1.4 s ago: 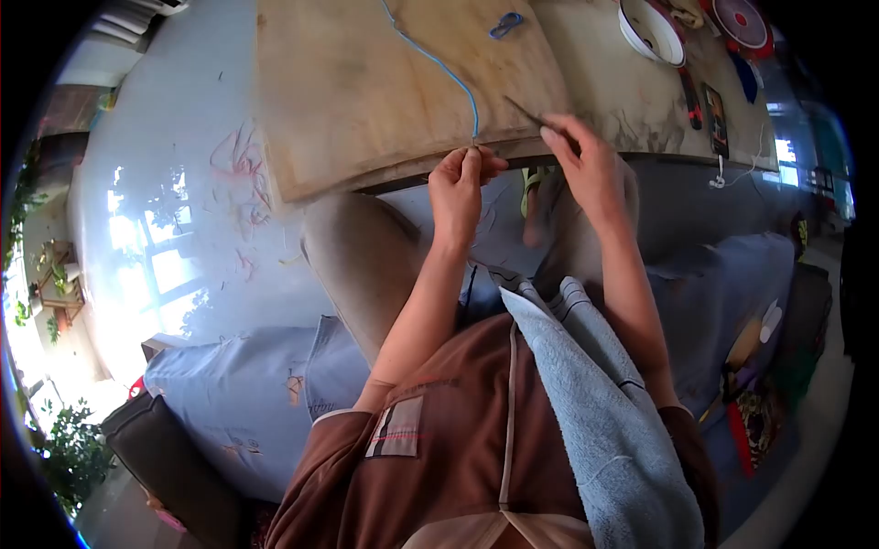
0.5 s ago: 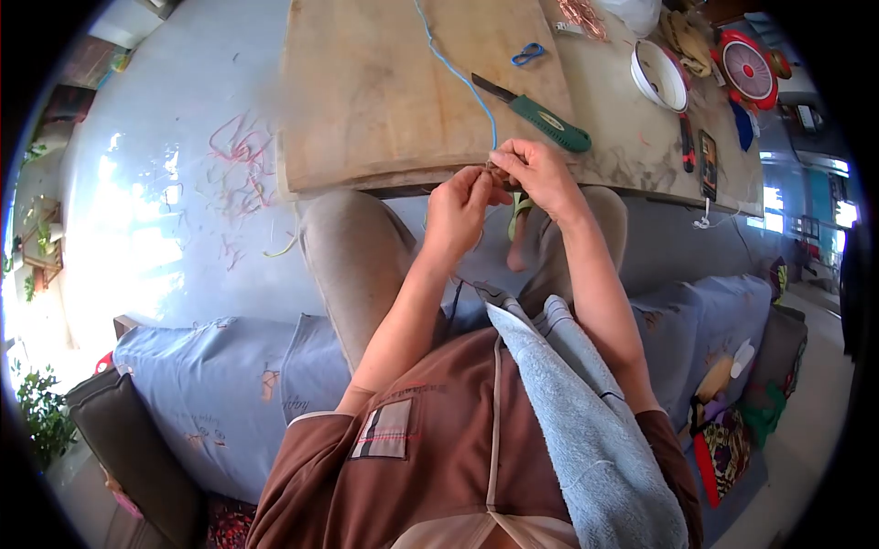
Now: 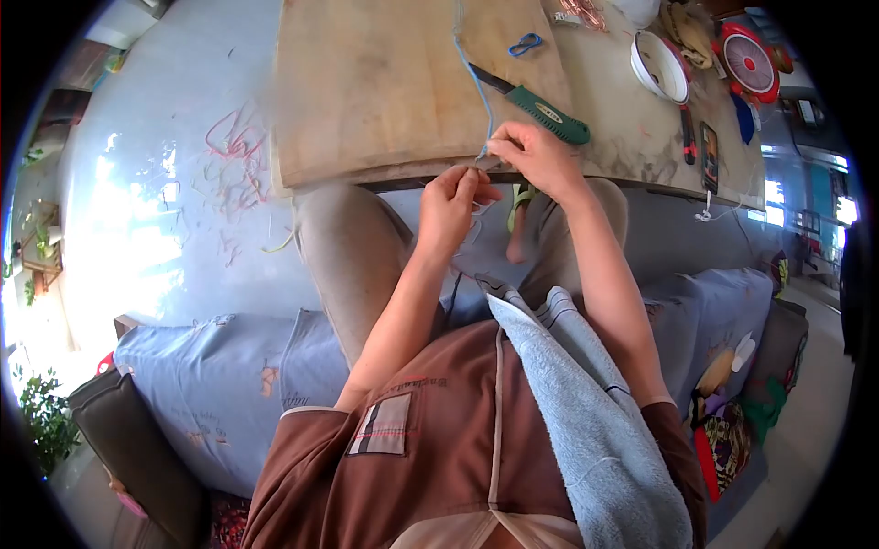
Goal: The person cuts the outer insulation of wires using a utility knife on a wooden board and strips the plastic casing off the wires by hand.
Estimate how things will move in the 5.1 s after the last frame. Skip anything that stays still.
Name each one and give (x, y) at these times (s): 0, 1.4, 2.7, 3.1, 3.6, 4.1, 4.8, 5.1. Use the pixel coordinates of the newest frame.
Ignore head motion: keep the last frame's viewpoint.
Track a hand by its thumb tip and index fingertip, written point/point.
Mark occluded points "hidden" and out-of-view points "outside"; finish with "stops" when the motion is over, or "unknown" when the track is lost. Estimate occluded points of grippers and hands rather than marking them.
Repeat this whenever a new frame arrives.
green-handled utility knife: (533, 106) (552, 138) (549, 174) (553, 173) (555, 176) (549, 177) (554, 171) (554, 170)
long blue insulated wire: (483, 99) (508, 97) (513, 100) (516, 101) (514, 103) (516, 106) (515, 105) (511, 100)
left hand: (475, 171)/(489, 180) (478, 164)/(484, 163) (504, 161)/(511, 170) (507, 161)/(513, 170) (514, 161)/(518, 174) (515, 164)/(518, 173) (512, 160)/(518, 173) (508, 158)/(514, 168)
right hand: (494, 147)/(496, 149) (554, 158)/(554, 131) (547, 186)/(536, 164) (545, 185)/(536, 163) (551, 186)/(553, 165) (544, 185)/(543, 166) (542, 176)/(540, 157) (543, 174)/(542, 157)

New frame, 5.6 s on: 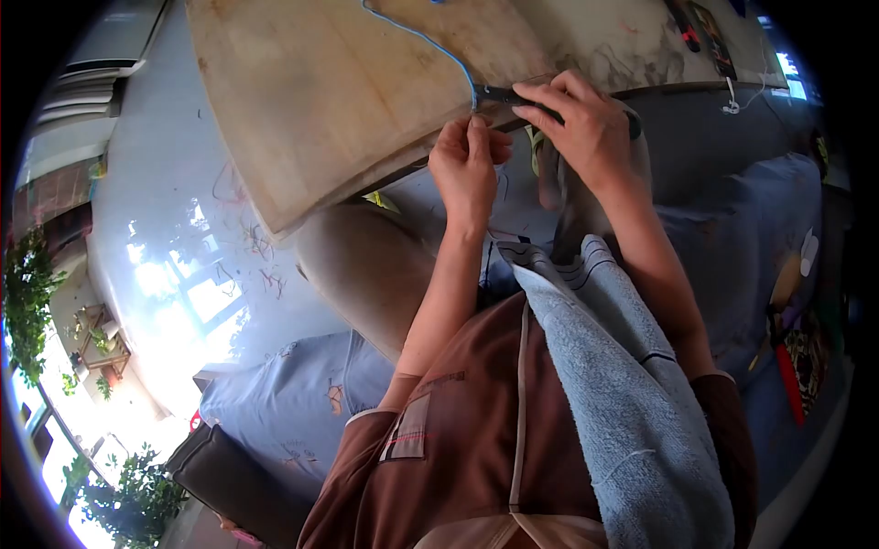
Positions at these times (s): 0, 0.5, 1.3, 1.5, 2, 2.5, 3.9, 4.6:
green-handled utility knife: (545, 108) (535, 106) (537, 103) (536, 102) (532, 103) (528, 93) (530, 107) (530, 76)
long blue insulated wire: (450, 56) (450, 56) (452, 58) (453, 57) (451, 57) (452, 58) (438, 68) (436, 68)
right hand: (525, 111)/(523, 90) (519, 118)/(509, 100) (520, 116)/(511, 99) (517, 114)/(511, 98) (514, 114)/(506, 94) (507, 105)/(498, 92) (507, 120)/(500, 104) (510, 80)/(507, 75)

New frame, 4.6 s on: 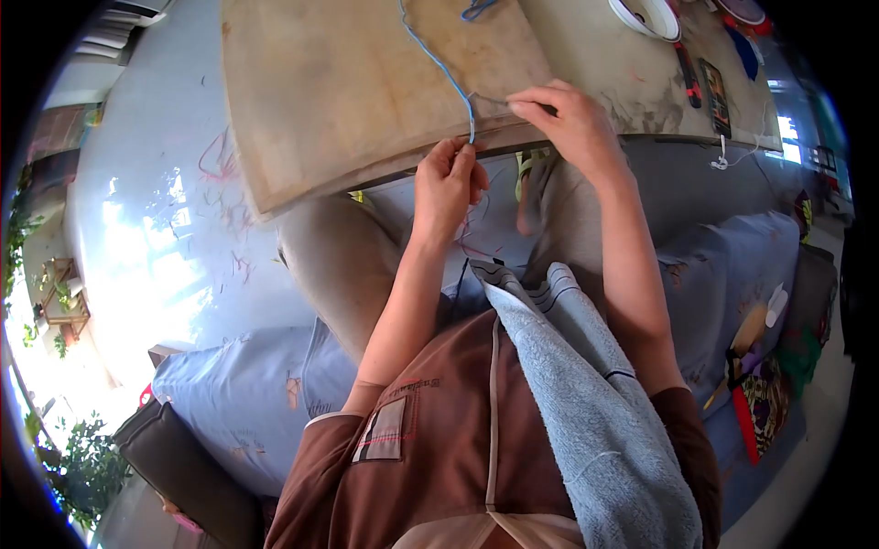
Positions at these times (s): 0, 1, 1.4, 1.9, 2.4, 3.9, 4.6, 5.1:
green-handled utility knife: (540, 107) (532, 130) (528, 122) (540, 124) (538, 129) (518, 120) (519, 124) (509, 86)
right hand: (521, 107)/(518, 102) (512, 139)/(506, 121) (506, 132)/(501, 119) (525, 130)/(522, 117) (517, 138)/(514, 125) (495, 131)/(491, 115) (501, 133)/(496, 115) (484, 88)/(483, 74)

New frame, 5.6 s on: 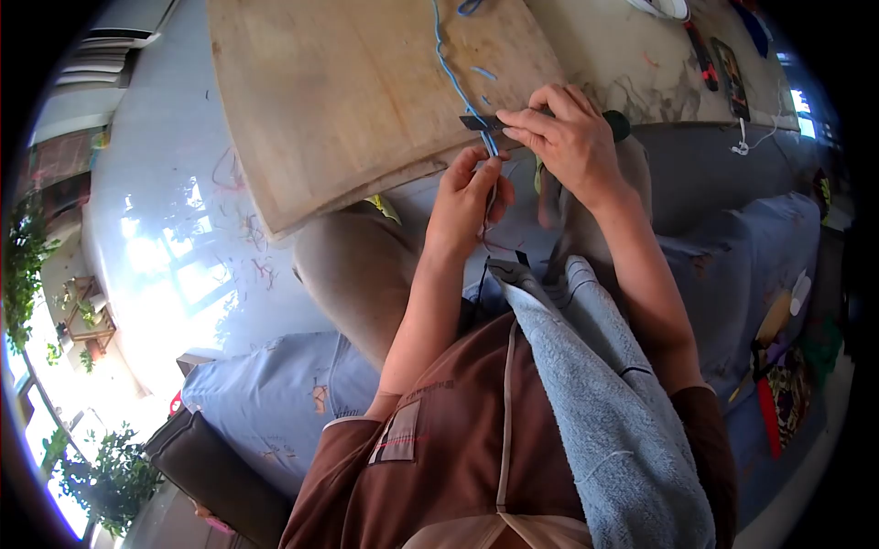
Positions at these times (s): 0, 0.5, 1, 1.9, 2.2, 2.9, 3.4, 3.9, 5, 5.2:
green-handled utility knife: (538, 119) (537, 123) (536, 120) (544, 122) (538, 115) (528, 104) (526, 118) (540, 133) (569, 122) (536, 122)
left hand: (496, 155)/(507, 164) (486, 136)/(506, 160) (487, 141)/(505, 152) (487, 140)/(504, 151) (487, 140)/(503, 152) (489, 140)/(505, 152) (496, 155)/(512, 162) (485, 141)/(499, 154) stops
right hand: (521, 134)/(514, 122) (521, 139)/(513, 125) (520, 133)/(510, 119) (528, 133)/(520, 121) (520, 125)/(515, 113) (502, 115)/(497, 101) (506, 130)/(497, 116) (520, 143)/(514, 128) (546, 116)/(544, 106) (514, 134)/(507, 119)

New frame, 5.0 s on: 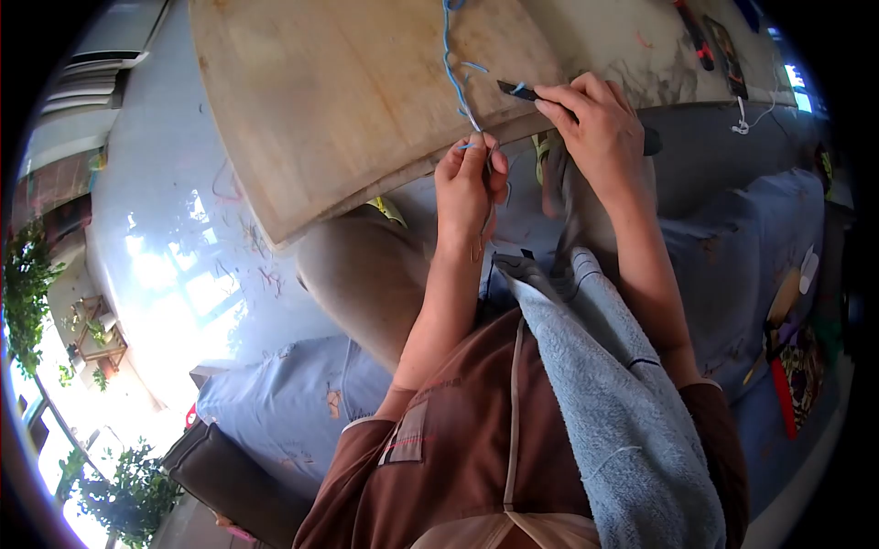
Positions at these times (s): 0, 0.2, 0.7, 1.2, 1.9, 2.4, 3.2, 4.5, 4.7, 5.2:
green-handled utility knife: (566, 111) (533, 114) (526, 111) (522, 108) (522, 97) (512, 77) (521, 89) (508, 77) (557, 65) (496, 39)
long blue insulated wire: (461, 99) (461, 95) (460, 96) (458, 93) (460, 92) (461, 96) (459, 99) (461, 92) (446, 72) (258, 130)
left hand: (478, 135)/(493, 143) (478, 135)/(493, 143) (478, 136)/(494, 146) (477, 136)/(494, 142) (476, 136)/(494, 140) (478, 135)/(494, 144) (476, 135)/(494, 143) (479, 133)/(496, 142) (472, 136)/(489, 146) (322, 180)/(353, 159)
right hand: (542, 107)/(539, 96) (511, 127)/(502, 112) (502, 124)/(498, 107) (500, 124)/(492, 104) (498, 109)/(491, 92) (499, 75)/(496, 63) (500, 97)/(494, 86) (481, 80)/(480, 68) (525, 61)/(526, 53) (435, 68)/(446, 70)

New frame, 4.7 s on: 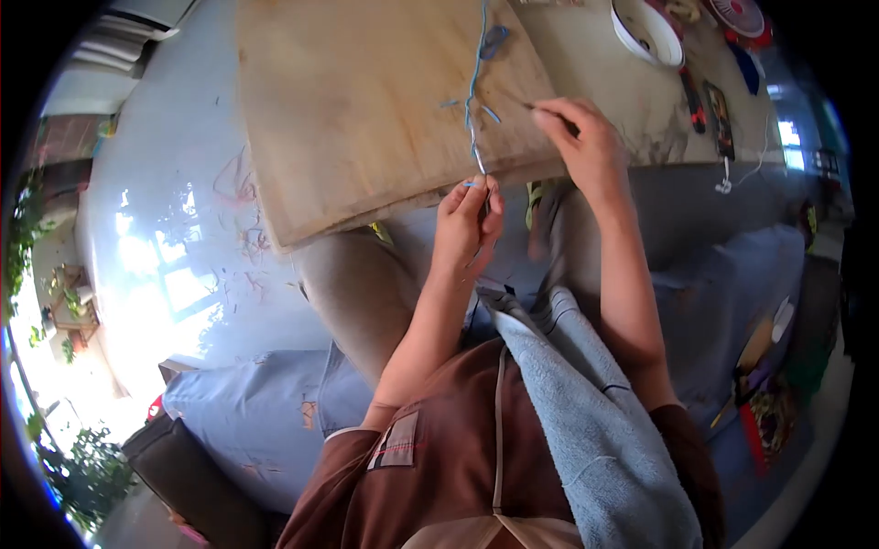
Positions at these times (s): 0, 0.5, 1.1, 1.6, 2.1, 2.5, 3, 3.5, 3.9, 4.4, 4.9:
green-handled utility knife: (563, 124) (514, 92) stops
long blue insulated wire: (468, 117) (312, 136) (322, 222) (446, 194) (471, 234) (467, 236) (460, 237) (457, 225) (460, 223) (458, 230) (449, 238)
left hand: (481, 177)/(494, 188) (360, 193)/(388, 181) (386, 266)/(409, 250) (461, 205)/(487, 199) (516, 266)/(528, 258) (527, 297)/(538, 277) (538, 300)/(541, 303) (528, 300)/(533, 298) (519, 293)/(524, 285) (530, 294)/(538, 298) (451, 267)/(448, 271)
right hand: (538, 118)/(539, 110) (467, 115)/(474, 118) (477, 336)/(452, 329) (546, 330)/(504, 324) (550, 308)/(527, 318) (563, 294)/(535, 312) (555, 296)/(543, 315) (548, 300)/(537, 316) (553, 300)/(540, 321) (557, 306)/(539, 324) (569, 334)/(552, 354)

